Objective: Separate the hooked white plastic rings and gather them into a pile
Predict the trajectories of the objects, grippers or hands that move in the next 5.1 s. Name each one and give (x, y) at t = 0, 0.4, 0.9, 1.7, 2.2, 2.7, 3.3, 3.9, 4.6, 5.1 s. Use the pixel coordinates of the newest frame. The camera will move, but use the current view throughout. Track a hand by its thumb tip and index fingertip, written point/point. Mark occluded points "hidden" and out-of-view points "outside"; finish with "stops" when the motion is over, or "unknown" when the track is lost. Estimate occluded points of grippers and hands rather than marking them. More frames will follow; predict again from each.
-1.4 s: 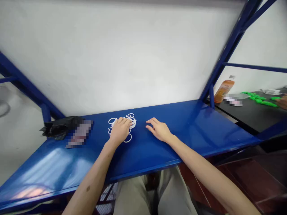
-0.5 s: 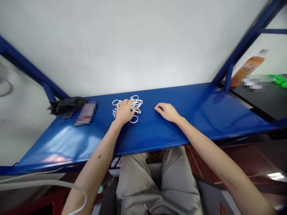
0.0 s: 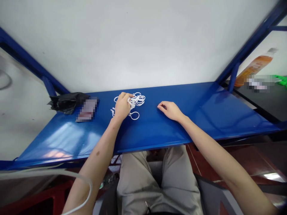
white plastic ring: hidden hidden hidden hidden hidden hidden (151, 114) (153, 111) (151, 111) (169, 103)
left hand: (129, 100)/(134, 98) (123, 101)/(125, 90) (143, 108)/(137, 98) (134, 99)/(131, 102) (133, 102)/(133, 103) (145, 115)/(142, 114) (147, 117)/(144, 113) (150, 110)/(147, 111) (150, 107)/(151, 108) (149, 114)/(145, 114)
right hand: (159, 106)/(158, 108) (159, 107)/(158, 109) (158, 107)/(157, 109) (158, 107)/(158, 109) (158, 107)/(158, 109) (158, 108)/(158, 109) (155, 109)/(156, 111) (155, 109)/(156, 109) (154, 111)/(152, 112) (170, 100)/(168, 101)

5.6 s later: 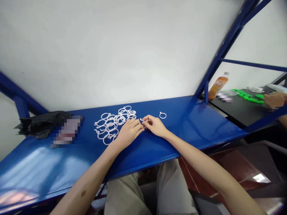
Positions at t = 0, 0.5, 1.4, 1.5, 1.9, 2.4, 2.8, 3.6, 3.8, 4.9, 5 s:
white plastic ring: (140, 123) (142, 125) (160, 114) (161, 115) (161, 116) stops
white plastic ring: hidden hidden hidden hidden (115, 132) (116, 128) (142, 126) (142, 128) (149, 118) (159, 117) (159, 117)
white plastic ring: hidden hidden hidden hidden hidden hidden hidden hidden (133, 117) (142, 121) (142, 121)
left hand: (144, 129)/(142, 130) (140, 123)/(140, 124) (117, 123)/(121, 121) (116, 127)/(122, 127) (111, 135)/(115, 133) (118, 123)/(117, 124) (142, 123)/(140, 121) (139, 125)/(140, 125) (139, 123)/(138, 118) (141, 127)/(141, 126) (141, 126)/(141, 126)
right hand: (142, 122)/(143, 121) (142, 123)/(142, 123) (163, 112)/(160, 109) (162, 112)/(160, 109) (157, 113)/(156, 111) (153, 114)/(152, 114) (141, 125)/(144, 125) (142, 127)/(142, 129) (147, 117)/(145, 117) (144, 122)/(143, 119) (145, 122)/(143, 119)

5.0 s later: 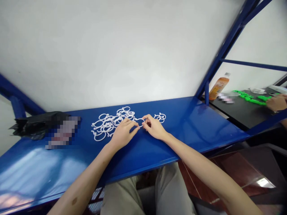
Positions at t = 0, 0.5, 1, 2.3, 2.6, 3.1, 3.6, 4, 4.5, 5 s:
white plastic ring: (140, 122) (138, 125) (139, 130) (157, 118) hidden hidden hidden hidden hidden hidden
white plastic ring: hidden hidden hidden (139, 125) (142, 120) (139, 123) (140, 124) (139, 129) (155, 114) (150, 114)
left hand: (139, 127)/(139, 127) (136, 123)/(134, 122) (135, 127)/(136, 126) (137, 130)/(140, 129) (134, 125)/(136, 125) (136, 126)/(136, 123) (135, 123)/(136, 121) (133, 125)/(135, 123) (122, 131)/(130, 130) (135, 128)/(136, 129)
right hand: (143, 123)/(142, 120) (141, 124)/(139, 122) (140, 127)/(138, 129) (143, 127)/(137, 125) (147, 122)/(143, 122) (142, 124)/(143, 129) (142, 122)/(141, 120) (140, 127)/(140, 130) (158, 111)/(156, 110) (147, 119)/(145, 117)

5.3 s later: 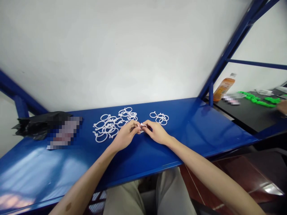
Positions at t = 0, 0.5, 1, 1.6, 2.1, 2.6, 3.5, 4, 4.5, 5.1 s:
white plastic ring: (141, 128) (140, 131) (140, 130) (158, 115) (160, 115) hidden hidden hidden hidden hidden
white plastic ring: hidden hidden hidden hidden (136, 126) (141, 122) (141, 130) (142, 131) (162, 113) hidden
white plastic ring: hidden hidden hidden hidden hidden hidden hidden hidden (136, 126) (143, 126)
left hand: (140, 127)/(140, 127) (138, 130)/(138, 134) (139, 130)/(137, 134) (136, 126)/(135, 123) (136, 125)/(136, 126) (139, 128)/(142, 129) (136, 127)/(136, 132) (137, 127)/(138, 131) (136, 128)/(136, 130) (142, 130)/(143, 130)
right hand: (142, 127)/(140, 128) (145, 131)/(137, 127) (143, 133)/(138, 127) (157, 113)/(155, 110) (159, 111)/(158, 111) (143, 126)/(141, 122) (143, 128)/(142, 130) (143, 128)/(140, 129) (165, 111)/(163, 111) (149, 120)/(148, 122)

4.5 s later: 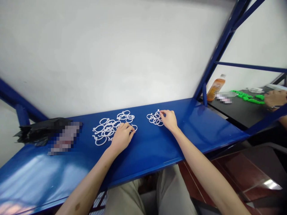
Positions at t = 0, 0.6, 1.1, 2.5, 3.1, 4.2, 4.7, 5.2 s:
white plastic ring: (134, 128) (141, 127) (140, 125) (157, 116) hidden (156, 116) (156, 116) hidden
white plastic ring: hidden hidden hidden hidden (129, 120) (141, 128) (140, 133) (154, 117)
left hand: (134, 130)/(134, 132) (140, 131)/(141, 132) (137, 127)/(135, 126) (131, 127)/(132, 120) (130, 127)/(132, 120) (137, 127)/(138, 129) (136, 132)/(136, 137) (135, 126)/(135, 126)
right hand: (161, 113)/(159, 112) (146, 122)/(145, 123) (144, 125)/(141, 122) (158, 113)/(157, 113) (149, 119)/(148, 119) (140, 126)/(139, 127) (141, 132)/(139, 133) (153, 116)/(150, 115)

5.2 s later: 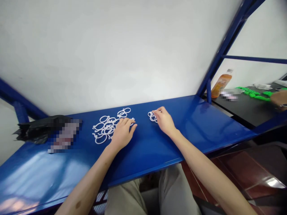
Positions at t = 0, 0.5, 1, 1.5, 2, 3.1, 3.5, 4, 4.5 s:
white plastic ring: (156, 114) (165, 115) hidden hidden hidden hidden hidden hidden hidden
white plastic ring: (130, 122) (130, 123) (135, 123) (140, 125) (140, 126) (141, 129) (141, 129) (139, 129) (159, 111)
left hand: (136, 124)/(136, 123) (131, 126)/(131, 126) (136, 126)/(136, 127) (138, 127)/(139, 122) (135, 129)/(140, 121) (135, 132)/(141, 122) (135, 132)/(142, 123) (134, 129)/(138, 122) (119, 126)/(121, 122)
right hand: (155, 114)/(151, 112) (166, 112)/(165, 111) (150, 117)/(149, 117) (143, 124)/(144, 125) (142, 126)/(142, 127) (142, 128)/(144, 131) (142, 129)/(144, 131) (141, 128)/(138, 126) (157, 108)/(158, 109)

